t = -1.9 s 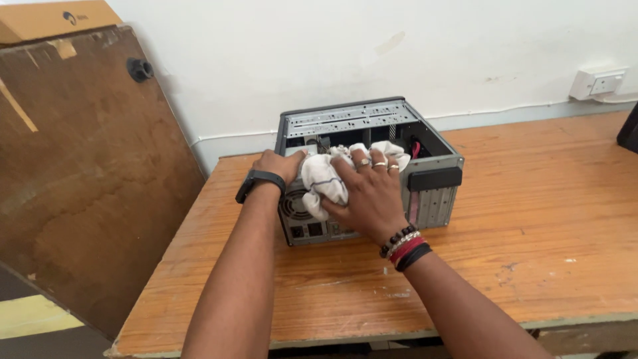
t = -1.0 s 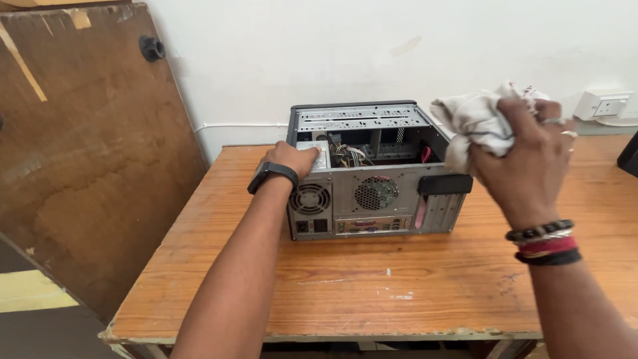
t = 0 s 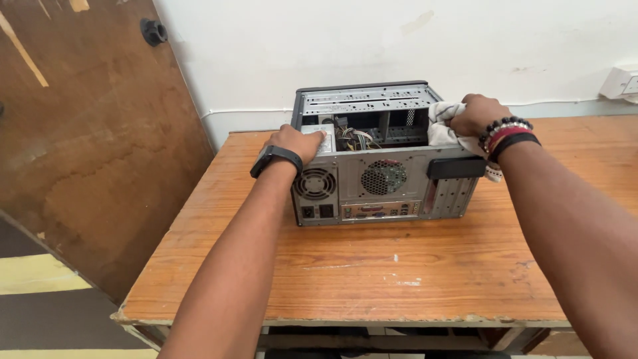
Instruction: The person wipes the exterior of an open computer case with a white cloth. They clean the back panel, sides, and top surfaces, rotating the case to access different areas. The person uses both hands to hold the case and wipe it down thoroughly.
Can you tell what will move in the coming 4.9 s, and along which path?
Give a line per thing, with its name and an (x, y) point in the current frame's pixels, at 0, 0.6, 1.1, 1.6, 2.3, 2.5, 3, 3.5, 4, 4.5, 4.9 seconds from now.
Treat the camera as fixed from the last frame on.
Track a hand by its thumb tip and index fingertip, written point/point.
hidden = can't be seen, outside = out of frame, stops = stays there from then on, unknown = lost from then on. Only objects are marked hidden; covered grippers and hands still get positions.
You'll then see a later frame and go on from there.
open black computer case: (385, 157) (384, 154) (385, 153) (379, 153) (381, 151) (376, 151) (372, 188) (375, 179) (371, 164) (389, 156) (385, 152)
white cloth: (451, 128) (447, 120) (454, 125) (455, 121) (349, 180) (344, 182) (434, 230) (393, 279) (406, 253) (448, 203) (436, 172)
left hand: (324, 135)/(289, 135) (326, 133)/(291, 136) (325, 131)/(293, 136) (321, 132)/(287, 132) (317, 126)/(308, 134) (302, 119)/(302, 139) (260, 132)/(241, 120) (263, 154)/(264, 157) (285, 169)/(267, 171) (321, 194)/(301, 185) (312, 183)/(297, 183)
right hand: (448, 124)/(464, 105) (444, 115)/(459, 114) (455, 124)/(459, 123) (423, 137)/(478, 108) (362, 185)/(361, 144) (357, 183)/(357, 143) (443, 231)/(426, 176) (375, 355)/(412, 304) (420, 260)/(451, 205) (458, 204)/(478, 176) (425, 186)/(470, 158)

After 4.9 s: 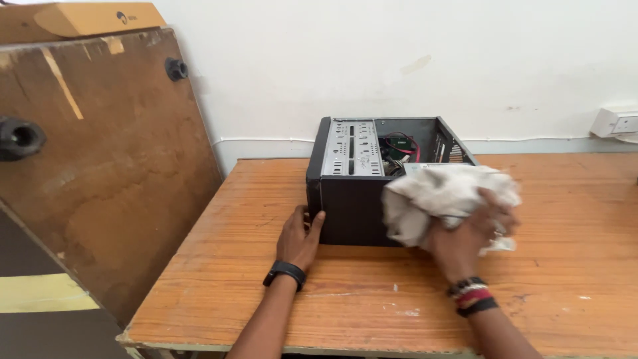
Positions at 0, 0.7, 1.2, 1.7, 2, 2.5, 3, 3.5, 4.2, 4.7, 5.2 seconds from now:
white cloth: (447, 201) (461, 202) (460, 203) (363, 215) (447, 209) (389, 208) (355, 225) (415, 233) (424, 207) (380, 211) (447, 207)
left hand: (323, 211)/(309, 210) (337, 226)/(319, 206) (337, 225)/(314, 213) (308, 225)/(310, 207) (332, 221)/(307, 208) (323, 224)/(305, 206) stops
right hand: (435, 215)/(479, 189) (433, 212)/(478, 200) (441, 207)/(488, 207) (350, 250)/(341, 207) (422, 213)/(467, 202) (358, 233)/(389, 179) (354, 269)/(333, 223) (391, 232)/(403, 237) (407, 216)/(440, 190) (370, 232)/(365, 197) (426, 209)/(479, 200)

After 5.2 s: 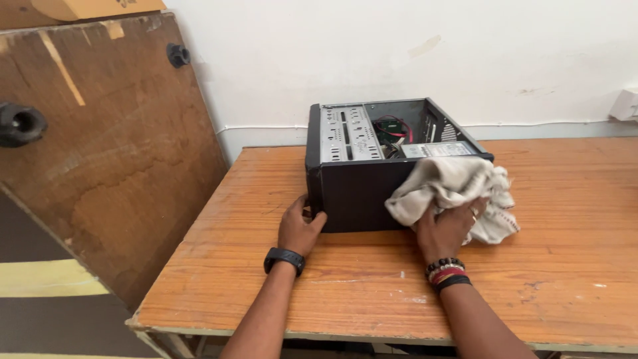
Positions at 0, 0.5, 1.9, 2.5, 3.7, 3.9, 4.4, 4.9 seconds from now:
white cloth: (455, 195) (362, 218) (405, 194) (447, 190) (451, 196) (441, 192) (437, 190) (447, 190)
left hand: (323, 212)/(311, 194) (323, 214)/(313, 195) (321, 214)/(312, 195) (322, 213)/(310, 194) (327, 205)/(314, 191) (323, 199)/(311, 192) stops
right hand: (433, 198)/(488, 188) (358, 242)/(335, 210) (379, 215)/(388, 173) (424, 197)/(459, 163) (432, 195)/(467, 180) (416, 199)/(456, 160) (409, 201)/(440, 161) (426, 199)/(462, 173)

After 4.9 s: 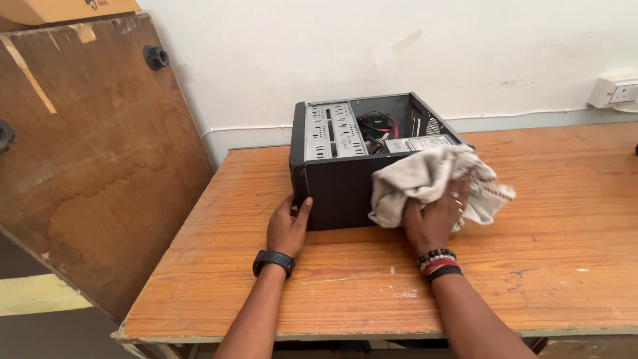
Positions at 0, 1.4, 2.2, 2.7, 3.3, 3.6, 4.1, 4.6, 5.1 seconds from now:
white cloth: (435, 183) (427, 190) (409, 190) (381, 193) (374, 197) (361, 203) (376, 199) (363, 195) (359, 199)
left hand: (312, 198)/(299, 193) (312, 197)/(297, 193) (310, 198)/(298, 193) (310, 199)/(296, 194) (310, 199)/(295, 195) (311, 200)/(297, 195) (307, 199)/(298, 197) (369, 268)/(369, 228) (352, 229)/(372, 204)
right hand: (414, 194)/(449, 165) (405, 194)/(453, 171) (382, 201)/(420, 159) (363, 221)/(360, 174) (355, 226)/(357, 177) (348, 238)/(333, 193) (353, 228)/(361, 174) (374, 239)/(365, 198) (392, 210)/(409, 190)

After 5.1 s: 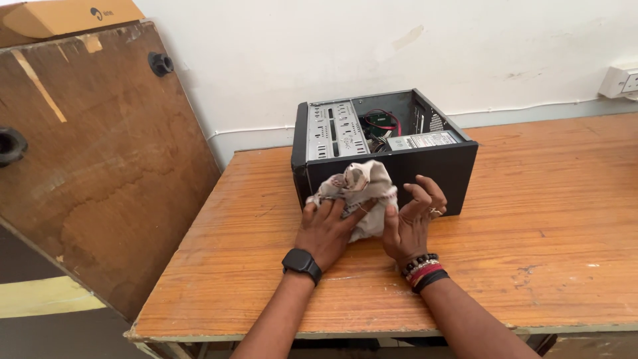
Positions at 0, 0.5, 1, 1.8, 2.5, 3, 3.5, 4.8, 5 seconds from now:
white cloth: (359, 196) (354, 199) (333, 188) (363, 209) (358, 198) (363, 204) (332, 183) (331, 183) (354, 198)
left hand: (353, 226)/(372, 201) (356, 235)/(372, 205) (341, 221)/(342, 182) (356, 237)/(376, 207) (357, 227)/(365, 194) (358, 238)/(376, 208) (339, 213)/(333, 176) (337, 216)/(330, 178) (353, 235)/(361, 197)
right hand: (390, 206)/(407, 186) (397, 202)/(416, 184) (397, 204)/(418, 184) (386, 207)/(407, 187) (383, 208)/(404, 187) (381, 208)/(404, 186) (381, 207)/(404, 186) (379, 208)/(401, 187) (374, 209)/(397, 191)

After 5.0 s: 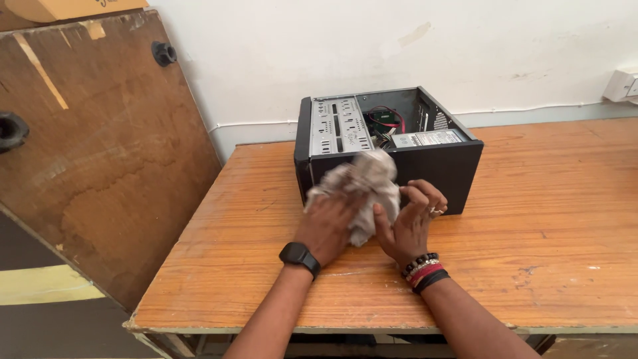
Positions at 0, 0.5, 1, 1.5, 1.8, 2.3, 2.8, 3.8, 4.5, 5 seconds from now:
open black computer case: (384, 157) (384, 157) (387, 155) (385, 159) (383, 155) (383, 162) (382, 156) (397, 196) (420, 180) (421, 181)
white cloth: (359, 193) (358, 195) (352, 219) (427, 212) (458, 206) (331, 98) (300, 148) (455, 206) (494, 181) (519, 165)
left hand: (356, 230)/(366, 192) (329, 215)/(328, 204) (317, 190)/(296, 173) (316, 194)/(297, 173) (316, 192)/(296, 172) (318, 194)/(293, 173) (313, 207)/(295, 174) (277, 190)/(290, 196) (347, 208)/(323, 210) (312, 171)/(334, 155)
right hand: (379, 204)/(403, 187) (340, 235)/(344, 193) (342, 247)/(351, 229) (415, 237)/(424, 212) (446, 231)/(456, 201) (325, 143)/(324, 98) (292, 168)/(301, 142) (468, 242)/(451, 188) unknown

